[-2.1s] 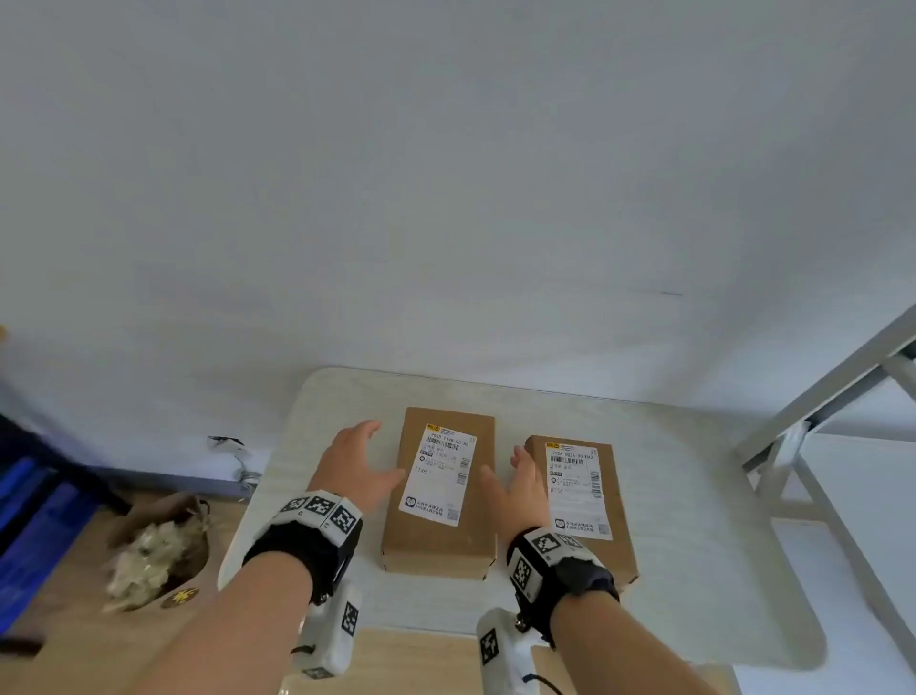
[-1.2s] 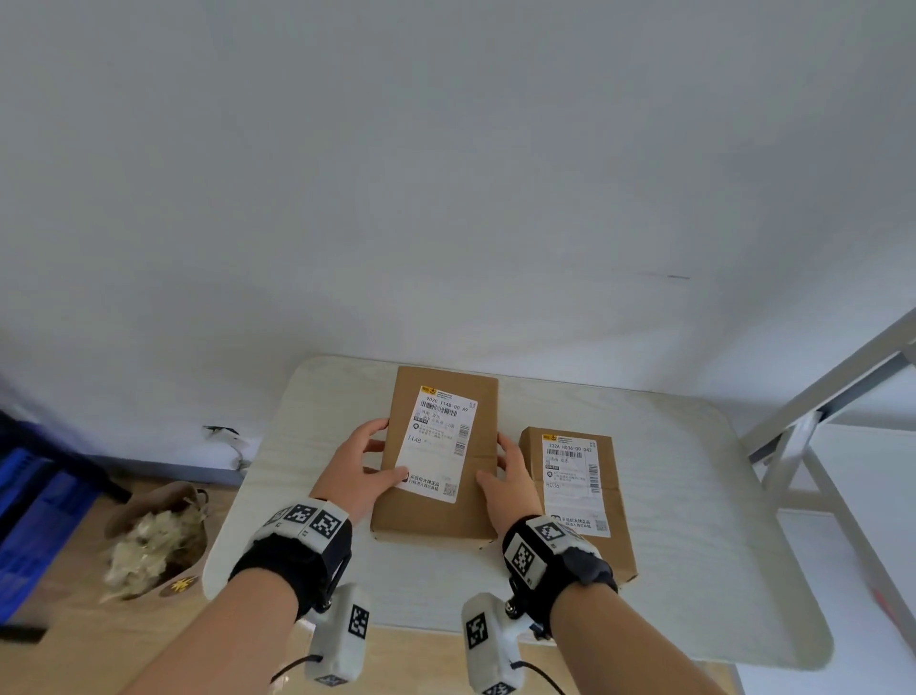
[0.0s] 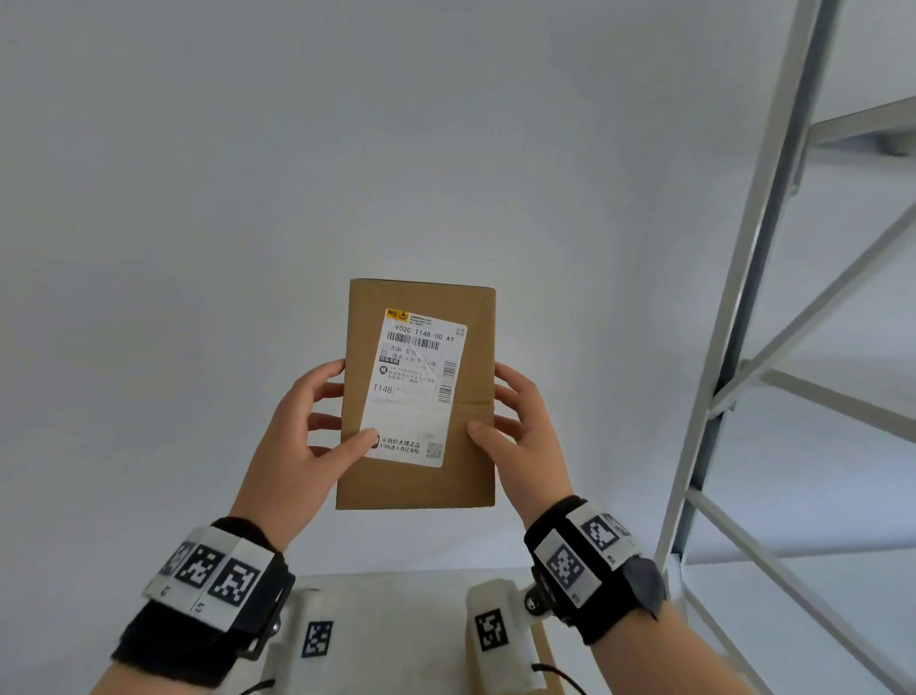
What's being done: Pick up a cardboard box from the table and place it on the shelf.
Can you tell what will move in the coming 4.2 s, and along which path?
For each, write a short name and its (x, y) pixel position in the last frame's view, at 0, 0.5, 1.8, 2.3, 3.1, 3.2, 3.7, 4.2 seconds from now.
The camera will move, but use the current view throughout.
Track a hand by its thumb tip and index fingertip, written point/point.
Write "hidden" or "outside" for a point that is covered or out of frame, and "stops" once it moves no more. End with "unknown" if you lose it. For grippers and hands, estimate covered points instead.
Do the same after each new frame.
larger cardboard box with shipping label: (419, 394) (532, 410) outside outside outside outside outside outside
left hand: (375, 431)/(351, 367) (484, 452)/(464, 380) outside outside outside outside outside outside
right hand: (476, 424)/(487, 365) (589, 447)/(611, 383) unknown

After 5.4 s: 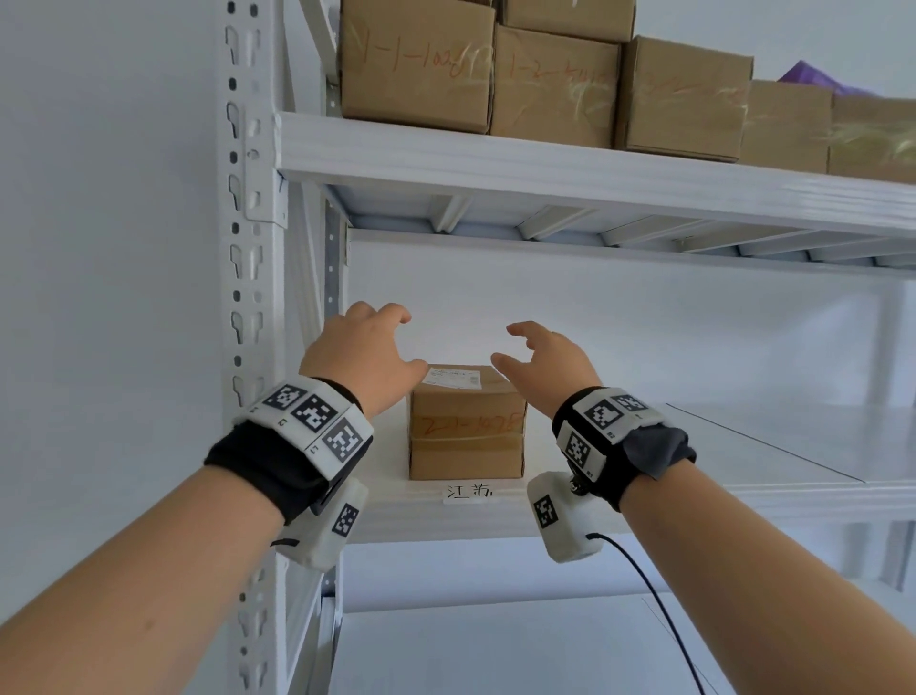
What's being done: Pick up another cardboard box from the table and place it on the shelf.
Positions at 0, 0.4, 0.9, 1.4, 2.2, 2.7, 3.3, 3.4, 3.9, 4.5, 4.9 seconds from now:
smaller cardboard box with shipping label: outside outside outside outside outside outside outside outside (74, 632) (22, 491) outside
left hand: (424, 358)/(407, 313) (317, 409)/(316, 356) outside outside outside (2, 618)/(28, 580) outside/(47, 679) outside/(51, 679) (31, 645)/(57, 596) outside outside
right hand: (496, 352)/(507, 326) (424, 411)/(440, 363) outside/(7, 401) outside outside/(42, 497) (93, 610)/(132, 583) outside/(134, 681) outside/(124, 682) (88, 642)/(124, 602) (52, 504)/(86, 459) outside/(32, 464)

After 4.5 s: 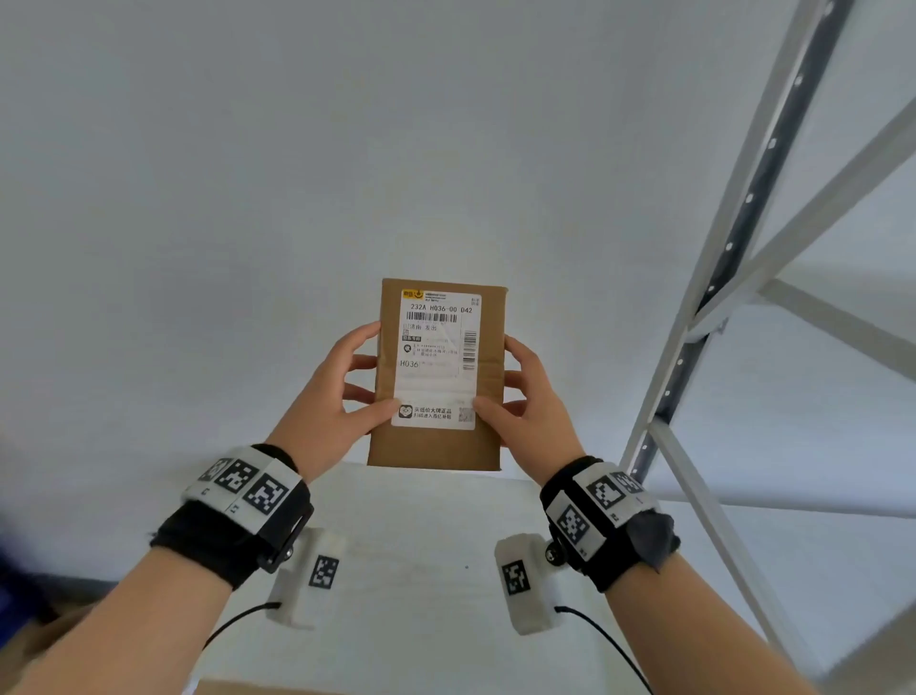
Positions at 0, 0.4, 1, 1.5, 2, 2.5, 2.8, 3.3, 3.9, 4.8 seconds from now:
smaller cardboard box with shipping label: (438, 375) (454, 414) (433, 589) outside hidden hidden outside outside (907, 666) (872, 677)
left hand: (400, 399)/(384, 322) (404, 451)/(378, 347) (334, 678)/(288, 480) outside unknown
right hand: (477, 396)/(496, 335) (506, 445)/(529, 357) (527, 664)/(582, 496) outside unknown

